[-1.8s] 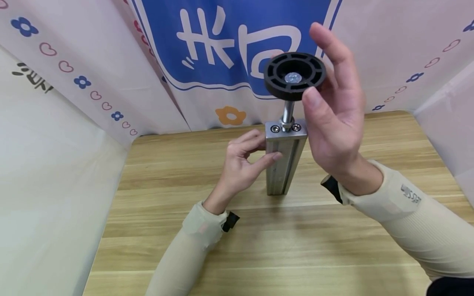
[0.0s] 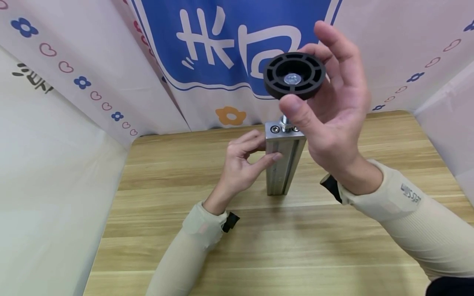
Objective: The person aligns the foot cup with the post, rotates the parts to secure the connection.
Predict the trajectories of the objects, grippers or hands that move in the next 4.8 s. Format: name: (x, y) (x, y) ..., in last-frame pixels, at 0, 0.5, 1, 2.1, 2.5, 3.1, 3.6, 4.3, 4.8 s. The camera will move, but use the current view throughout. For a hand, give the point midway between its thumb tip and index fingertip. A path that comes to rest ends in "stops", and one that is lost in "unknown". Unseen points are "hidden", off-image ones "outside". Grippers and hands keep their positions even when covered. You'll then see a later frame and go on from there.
right hand: (293, 61) (298, 62) (309, 57) unknown

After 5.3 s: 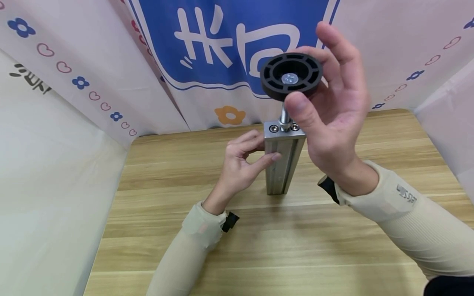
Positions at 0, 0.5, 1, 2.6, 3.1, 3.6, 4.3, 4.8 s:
right hand: (299, 62) (293, 63) (309, 57) (300, 61) (294, 63) (307, 60) (291, 64) unknown

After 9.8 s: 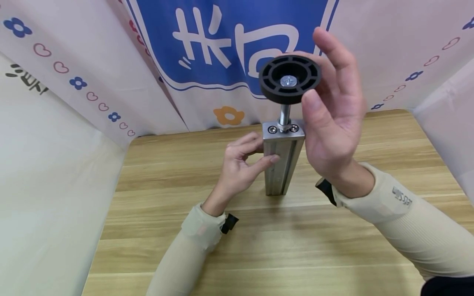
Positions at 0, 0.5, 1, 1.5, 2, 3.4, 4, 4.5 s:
right hand: (306, 63) (294, 66) (304, 63) (299, 65) (293, 67) (290, 66) (302, 60) (290, 67)

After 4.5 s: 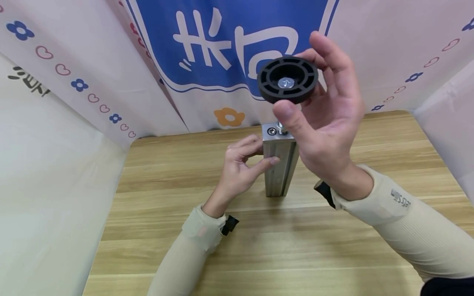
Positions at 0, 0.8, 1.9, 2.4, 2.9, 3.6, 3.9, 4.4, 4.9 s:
right hand: (289, 69) (301, 64) (304, 61) (298, 67) (298, 66) (296, 69) (293, 70) (307, 62) (299, 69)

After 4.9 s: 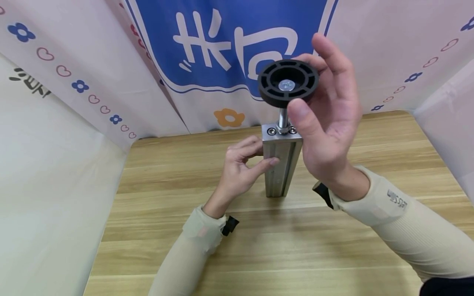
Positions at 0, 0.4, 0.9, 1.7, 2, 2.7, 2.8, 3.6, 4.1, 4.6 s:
right hand: (298, 69) (291, 71) (306, 62) (294, 72) (302, 64) (293, 71) (292, 71) (299, 68) (291, 71) (310, 61)

